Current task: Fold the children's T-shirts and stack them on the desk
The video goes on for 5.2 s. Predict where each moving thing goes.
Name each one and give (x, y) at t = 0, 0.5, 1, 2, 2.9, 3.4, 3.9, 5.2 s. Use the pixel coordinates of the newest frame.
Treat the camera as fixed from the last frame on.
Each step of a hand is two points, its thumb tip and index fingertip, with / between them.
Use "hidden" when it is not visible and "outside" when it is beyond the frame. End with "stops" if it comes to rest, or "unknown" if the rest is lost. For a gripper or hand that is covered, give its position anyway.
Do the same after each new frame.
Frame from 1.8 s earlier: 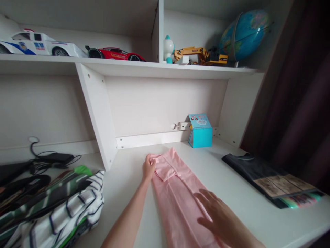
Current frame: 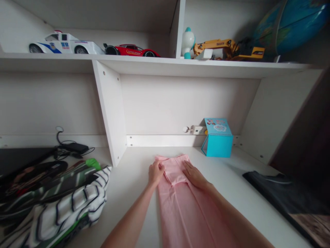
pink T-shirt with black lettering: (185, 201) (188, 213) (190, 221) hidden (186, 199) (194, 171) (196, 202) (192, 198)
left hand: (162, 167)/(163, 164) (161, 167)/(163, 161) (184, 188)/(188, 176) unknown
right hand: (184, 170)/(183, 163) (203, 211)/(198, 193) outside/(218, 235) unknown

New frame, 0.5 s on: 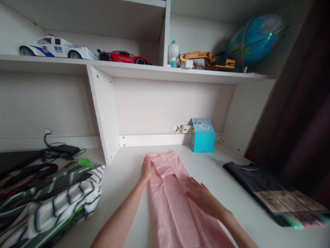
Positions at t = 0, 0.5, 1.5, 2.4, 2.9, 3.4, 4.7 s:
pink T-shirt with black lettering: (176, 200) (177, 204) hidden (175, 189) (180, 162) (181, 188) (179, 187)
left hand: (153, 163)/(155, 157) (173, 178)/(176, 168) unknown
right hand: (188, 196)/(185, 183) (206, 239)/(199, 213) unknown

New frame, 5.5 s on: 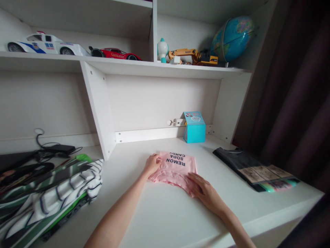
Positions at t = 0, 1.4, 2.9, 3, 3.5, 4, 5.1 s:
pink T-shirt with black lettering: (174, 170) (179, 156) (176, 163) (177, 163) (187, 170) (186, 173) (191, 178)

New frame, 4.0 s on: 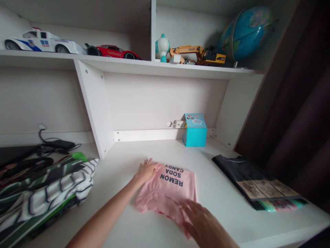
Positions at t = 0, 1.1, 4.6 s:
pink T-shirt with black lettering: (170, 193) (173, 201) (231, 187)
white T-shirt with black stripes: (57, 193) (57, 193) (119, 138)
left hand: (156, 170)/(159, 167) (153, 206)/(154, 190) unknown
right hand: (183, 224)/(177, 208) (196, 191)/(194, 193) (131, 108)/(135, 112)

